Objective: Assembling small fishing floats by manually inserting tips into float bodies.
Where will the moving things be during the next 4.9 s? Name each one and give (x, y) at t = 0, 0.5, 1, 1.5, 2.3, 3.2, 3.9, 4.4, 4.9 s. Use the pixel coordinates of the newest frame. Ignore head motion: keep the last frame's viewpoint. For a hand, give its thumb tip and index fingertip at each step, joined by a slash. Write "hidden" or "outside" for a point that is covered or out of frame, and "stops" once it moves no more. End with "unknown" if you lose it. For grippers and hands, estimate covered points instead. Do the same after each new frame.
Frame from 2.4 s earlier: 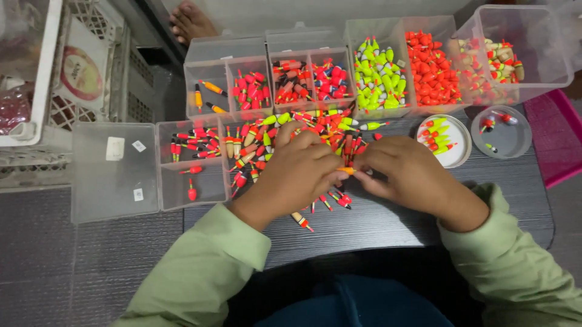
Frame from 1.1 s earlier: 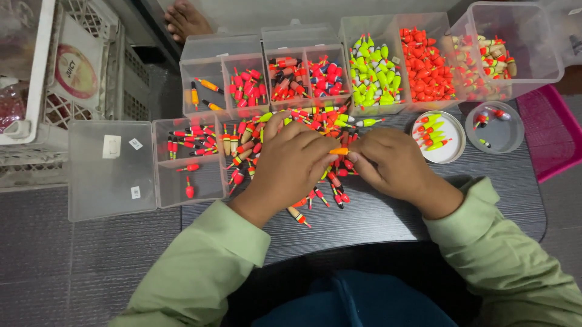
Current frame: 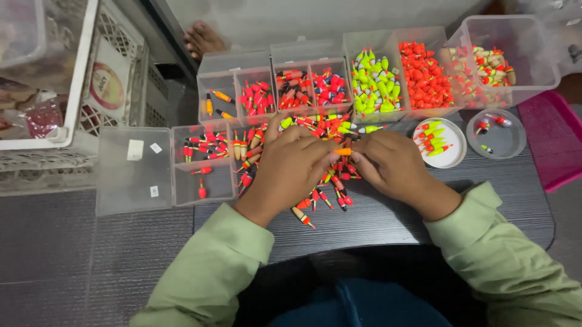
orange float with black end: (343, 152) (287, 128) (231, 106) stops
salmon-red striped float: hidden hidden (339, 157) (339, 153) (341, 152) (341, 152) (342, 151) (331, 144) hidden
left hand: (336, 154)/(334, 147) (222, 97)/(201, 79) (329, 163)/(329, 156) (328, 154)/(322, 157) (329, 153)/(329, 151) (329, 152)/(329, 150) (329, 152)/(330, 150) (317, 148)/(317, 144) (316, 131)/(316, 107)
right hand: (354, 155)/(352, 149) (332, 182)/(338, 170) (342, 163)/(342, 149) (347, 161)/(350, 147) (349, 158)/(351, 146) (350, 158)/(352, 147) (346, 165)/(354, 142) (349, 160)/(352, 142) (347, 191)/(353, 180)

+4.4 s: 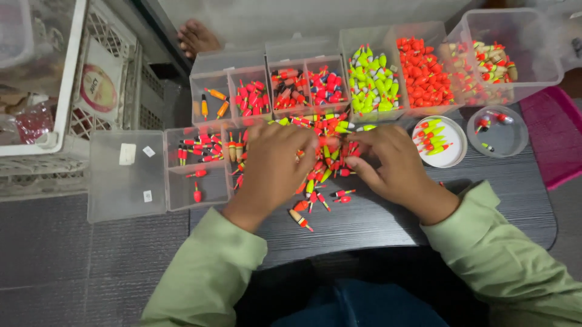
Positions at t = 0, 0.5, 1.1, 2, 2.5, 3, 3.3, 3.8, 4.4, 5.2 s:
left hand: (314, 146)/(314, 142) (313, 128)/(312, 103) (345, 168)/(339, 154) (345, 160)/(342, 148) (344, 157)/(342, 147) (346, 158)/(342, 146) (344, 158)/(337, 147) (199, 146)/(192, 126) (329, 169)/(328, 165) (336, 160)/(337, 150)
right hand: (348, 159)/(351, 139) (346, 190)/(352, 179) (348, 164)/(354, 161) (350, 158)/(350, 152) (350, 156)/(350, 150) (350, 156)/(351, 151) (349, 157)/(350, 152) (329, 201)/(334, 185) (341, 168)/(341, 158) (343, 161)/(344, 155)

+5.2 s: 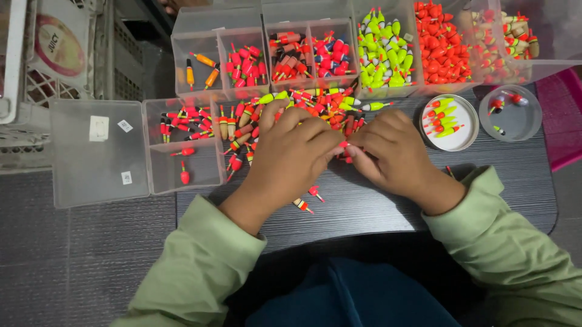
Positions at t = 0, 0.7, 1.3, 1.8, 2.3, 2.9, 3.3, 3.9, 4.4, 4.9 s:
left hand: (340, 147)/(341, 136) (345, 149)/(345, 139) (342, 147)/(341, 138) (347, 149)/(340, 137) (181, 120)/(169, 103) (338, 150)/(336, 142) (351, 160)/(346, 145) (347, 152)/(345, 136) (349, 155)/(349, 134) (346, 150)/(344, 137)
right hand: (347, 148)/(347, 141) (349, 149)/(349, 142) (349, 146)/(351, 141) (347, 148)/(349, 141) (323, 200)/(330, 184) (347, 156)/(351, 146) (350, 155)/(353, 148) (351, 151)/(352, 143) stops

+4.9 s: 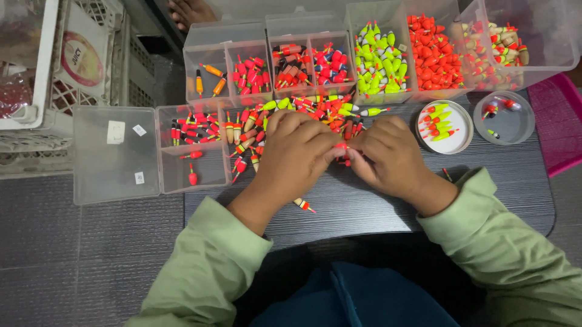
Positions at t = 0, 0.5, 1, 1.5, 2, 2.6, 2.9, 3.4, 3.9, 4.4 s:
round red float: (341, 146) (340, 145) (228, 150) (200, 163) stops
wooden float with red and white bands: (303, 204) (303, 204) (303, 204) (307, 192) (338, 159) (349, 161) (345, 160) (344, 157) (520, 41) hidden
left hand: (342, 150)/(341, 139) (344, 152)/(344, 133) (223, 166)/(222, 146) (306, 204)/(302, 185) (336, 165)/(334, 159) (338, 163)/(352, 153) (341, 164)/(343, 155) (346, 165)/(343, 147) (303, 163)/(294, 148) (250, 183)/(244, 173)
right hand: (346, 148)/(349, 144) (346, 147)/(347, 141) (328, 199)/(319, 183) (318, 202)/(313, 197) (348, 161)/(344, 154) (364, 164)/(358, 161) (355, 164)/(354, 158) (360, 158)/(360, 152) (523, 58)/(519, 51) (340, 162)/(329, 146)

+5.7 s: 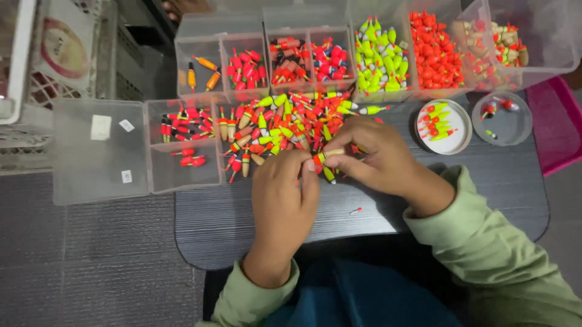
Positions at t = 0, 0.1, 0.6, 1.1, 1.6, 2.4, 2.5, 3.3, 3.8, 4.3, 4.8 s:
wooden float with red and yellow bands: hidden hidden hidden hidden hidden hidden hidden hidden (299, 134) (317, 148) (332, 159)
left hand: (312, 162)/(315, 163) (309, 161)/(316, 165) (307, 162)/(315, 164) (311, 167)/(320, 172) (307, 166)/(318, 171) (309, 167)/(319, 174) (309, 172)/(310, 167) (270, 175)/(250, 157) (292, 165)/(272, 141) (309, 167)/(306, 158) (317, 174)/(317, 165)
right hand: (328, 161)/(330, 149) (327, 161)/(328, 152) (328, 165)/(329, 147) (331, 165)/(326, 158) (329, 169)/(327, 153) (329, 170)/(323, 155) (326, 175)/(327, 151) (456, 56)/(475, 48) (308, 143)/(309, 131) (333, 143)/(328, 135) (336, 182)/(334, 147)

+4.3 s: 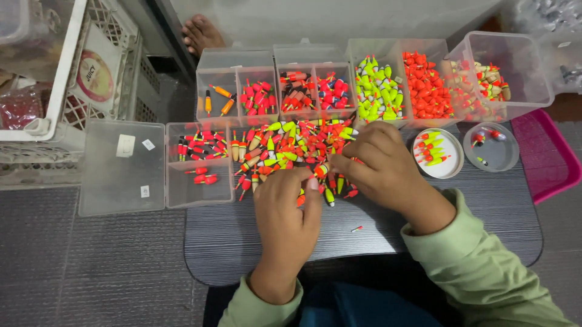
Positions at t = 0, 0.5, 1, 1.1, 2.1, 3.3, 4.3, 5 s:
wooden float with red and yellow bands: (323, 169) (336, 178) (336, 181) (336, 181) (335, 181) hidden hidden hidden
wooden float with red head and tip: hidden hidden hidden hidden hidden hidden (253, 143) (329, 208)
left hand: (316, 185)/(313, 177) (323, 191)/(323, 183) (319, 184)/(325, 188) (319, 184)/(326, 188) (320, 183)/(327, 189) (241, 248)/(214, 242) (242, 236)/(217, 228) (334, 211)/(333, 198)
right hand: (337, 165)/(333, 158) (339, 200)/(338, 168) (339, 183)/(338, 177) (340, 181)/(335, 176) (341, 181)/(338, 176) (317, 136)/(317, 128) (268, 139)/(271, 135) (345, 223)/(349, 202)

